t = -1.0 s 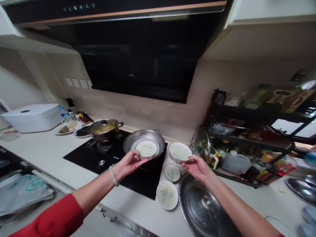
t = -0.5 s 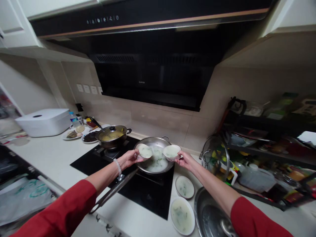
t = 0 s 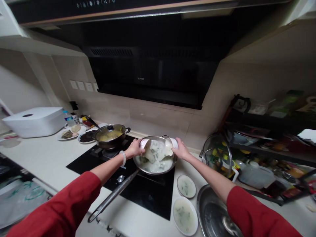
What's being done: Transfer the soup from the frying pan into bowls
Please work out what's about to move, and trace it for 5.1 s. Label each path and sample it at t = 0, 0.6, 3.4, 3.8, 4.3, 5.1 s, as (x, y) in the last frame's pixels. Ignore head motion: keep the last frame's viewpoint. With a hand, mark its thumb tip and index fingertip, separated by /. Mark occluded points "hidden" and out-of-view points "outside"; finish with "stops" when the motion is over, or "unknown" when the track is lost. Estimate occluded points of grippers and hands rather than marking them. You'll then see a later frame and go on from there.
small white bowl with dark rim: (146, 145) (152, 145) (273, 212) (270, 212) stops
small white bowl with dark rim: (171, 146) (167, 144) (307, 222) (301, 220) stops
shallow plain white bowl: (185, 216) (185, 216) (185, 216) (185, 216) (184, 213) (180, 211)
left hand: (145, 151)/(145, 142) (144, 155)/(156, 143) (290, 218)/(286, 219) (208, 229)/outside (176, 218)/(176, 217) (174, 210)/(173, 207)
right hand: (172, 149)/(174, 139) (171, 153)/(167, 140) (315, 228)/(314, 225) outside outside (214, 214)/(209, 204)

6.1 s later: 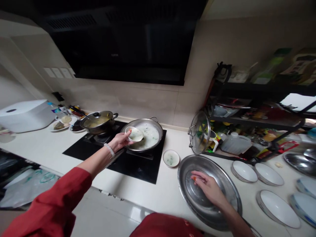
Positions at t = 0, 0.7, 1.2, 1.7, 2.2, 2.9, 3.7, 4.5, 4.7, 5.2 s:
shallow plain white bowl: (142, 142) (143, 133) (142, 133) (148, 151) (154, 173) (165, 180) stops
small white bowl with dark rim: (171, 158) (171, 158) (171, 158) (171, 158) (171, 158) (171, 158) (172, 158) (173, 153) (173, 151) (152, 137)
right hand: (194, 177)/(190, 173) (196, 183)/(192, 178) (199, 186)/(195, 181) (200, 186)/(195, 181) (197, 184)/(194, 181) (199, 188)/(194, 184) (207, 198)/(202, 193) (207, 196)/(201, 193) (207, 195)/(202, 191) (185, 199)/(180, 194)

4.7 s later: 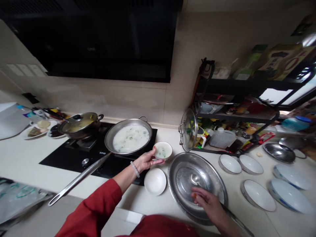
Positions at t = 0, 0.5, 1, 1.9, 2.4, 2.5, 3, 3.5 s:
small white bowl with dark rim: (162, 151) (138, 138) (119, 138) (119, 135) (120, 135) (120, 135) (120, 137) (120, 139)
left hand: (157, 147)/(160, 151) (131, 136)/(135, 138) (119, 133)/(117, 137) (122, 142)/(124, 131) (122, 143)/(125, 132) (122, 142)/(125, 131) (120, 144)/(123, 133) (120, 144)/(122, 133)
right hand: (195, 194)/(190, 189) (173, 201)/(168, 195) (157, 211)/(156, 177) (164, 197)/(146, 176) (163, 197)/(144, 178) (163, 197)/(144, 177) (159, 201)/(142, 178) (153, 205)/(144, 168)

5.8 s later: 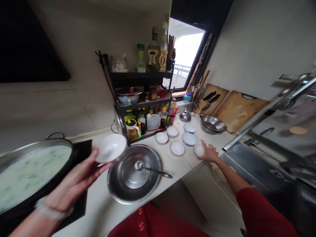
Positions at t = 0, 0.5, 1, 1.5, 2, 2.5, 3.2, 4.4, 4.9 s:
shallow plain white bowl: (199, 150) (200, 149) (201, 148) (201, 148) (201, 148) (201, 148) (200, 149) (192, 153) (192, 153)
small white bowl with dark rim: hidden (171, 158) (172, 158) (165, 155) (163, 152) stops
right hand: (198, 156)/(202, 140) (198, 155)/(201, 141) (198, 153)/(203, 141) (198, 154)/(202, 141) (199, 154)/(202, 141) (198, 153)/(202, 142) (197, 154)/(201, 142) (193, 141)/(199, 138) (189, 138)/(193, 137)

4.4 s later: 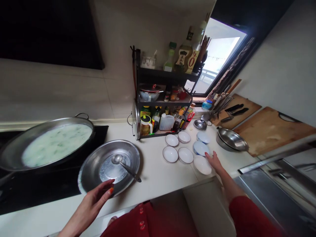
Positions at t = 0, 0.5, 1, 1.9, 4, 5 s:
large steel basin: (110, 168) (110, 168) (110, 168) (111, 163) (113, 161) (113, 161)
beige cleaning cloth: hidden hidden hidden hidden (238, 196) (106, 203)
left hand: (113, 188)/(117, 181) (101, 189)/(103, 182) (76, 197)/(76, 200) (89, 185)/(86, 184) (75, 196)/(73, 195) outside
right hand: (206, 152)/(213, 151) (202, 148)/(206, 148) unknown

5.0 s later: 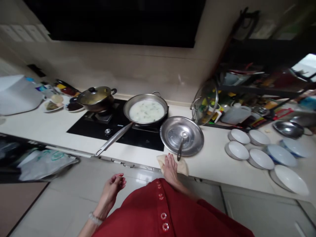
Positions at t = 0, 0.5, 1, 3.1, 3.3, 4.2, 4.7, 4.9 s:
steel ladle with dark handle: (181, 145) (181, 145) (181, 145) (181, 145) (181, 145) (189, 137) (187, 131) (191, 126)
beige cleaning cloth: (173, 165) (138, 141) (179, 163) hidden hidden hidden hidden hidden
left hand: (123, 175)/(122, 174) (109, 187)/(106, 185) (123, 172)/(123, 170) (117, 156)/(122, 154) (98, 145)/(107, 141) (121, 129)/(127, 131) (124, 132)/(127, 133) (124, 132)/(128, 132)
right hand: (167, 165)/(165, 156) (132, 144)/(129, 138) (174, 167)/(173, 158) (257, 166)/(257, 159) (211, 156)/(209, 150) (192, 141)/(197, 141) (192, 136)/(189, 134) (197, 132)/(196, 129)

